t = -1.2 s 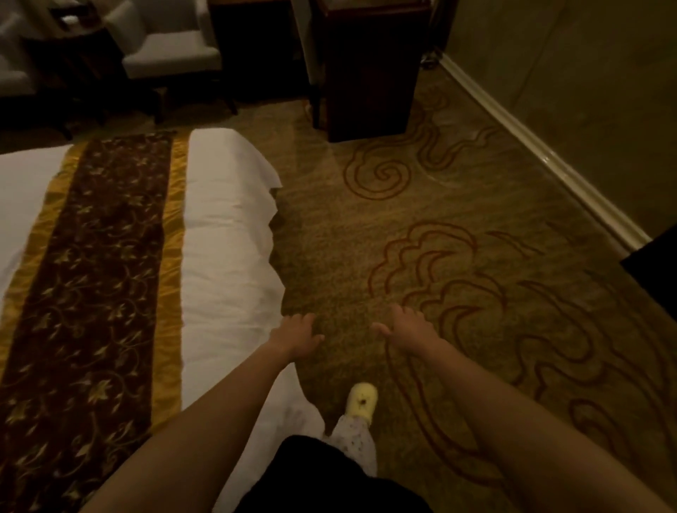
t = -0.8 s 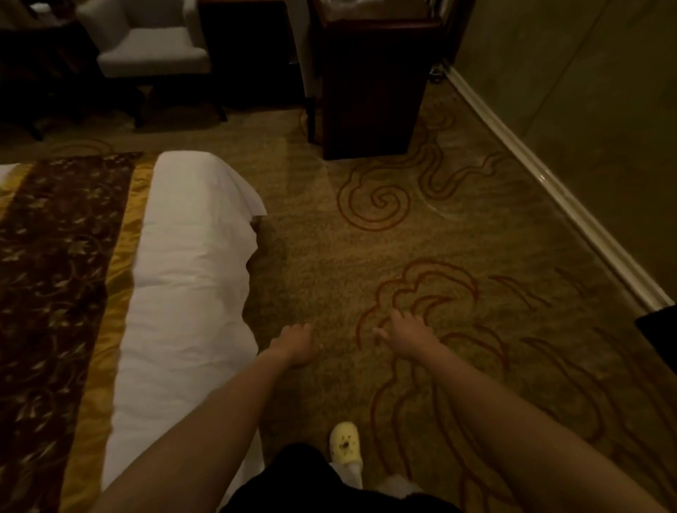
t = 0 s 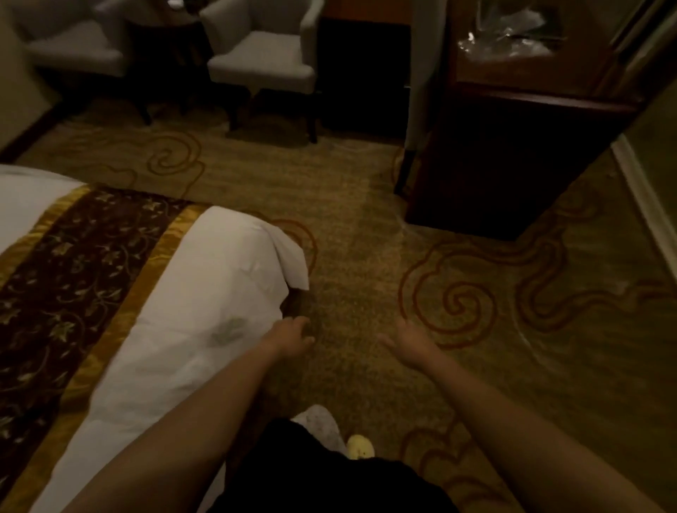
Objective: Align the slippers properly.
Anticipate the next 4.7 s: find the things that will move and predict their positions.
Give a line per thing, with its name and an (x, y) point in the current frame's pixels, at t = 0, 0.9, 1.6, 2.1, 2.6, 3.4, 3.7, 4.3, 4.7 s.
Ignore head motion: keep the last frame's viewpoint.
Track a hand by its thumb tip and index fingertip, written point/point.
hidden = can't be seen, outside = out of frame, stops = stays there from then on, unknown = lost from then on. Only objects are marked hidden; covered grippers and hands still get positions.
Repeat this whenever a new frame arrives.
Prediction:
left hand: (313, 336)/(305, 318) (307, 147)/(299, 151) (241, 113)/(236, 124) (176, 87)/(173, 99) (141, 93)/(142, 108) (134, 122)/(143, 135) (161, 166)/(164, 176) (179, 221)/(187, 228) (176, 223)/(187, 232)
right hand: (378, 335)/(396, 325) (346, 139)/(353, 138) (262, 92)/(265, 96) (186, 65)/(184, 68) (125, 78)/(118, 86) (113, 121)/(108, 133) (143, 168)/(140, 176) (174, 221)/(164, 227) (169, 220)/(164, 226)

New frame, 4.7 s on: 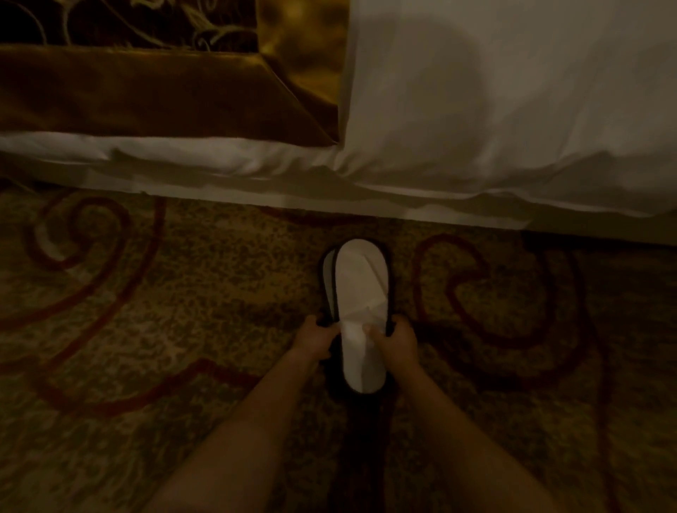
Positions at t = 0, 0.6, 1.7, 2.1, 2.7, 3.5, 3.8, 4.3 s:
white slipper with dark trim: (362, 315) (409, 313) (410, 312) (410, 312) (410, 312) (351, 299) (375, 278) (406, 328)
white slipper with dark trim: (331, 301) (340, 277) (311, 323) (311, 319) (315, 320) (312, 331) stops
left hand: (341, 319)/(316, 313) (319, 297)/(308, 285) (289, 326)/(286, 309) (286, 323)/(280, 310) (288, 328)/(281, 310) (297, 260)/(281, 258) (331, 295)/(323, 275) (389, 368)/(372, 341)
right hand: (366, 322)/(384, 317) (389, 273)/(384, 300) (326, 317)/(327, 305) (323, 313)/(324, 305) (337, 312)/(347, 291) (369, 340)/(366, 267) (420, 274)/(439, 265) (425, 329)/(439, 323)

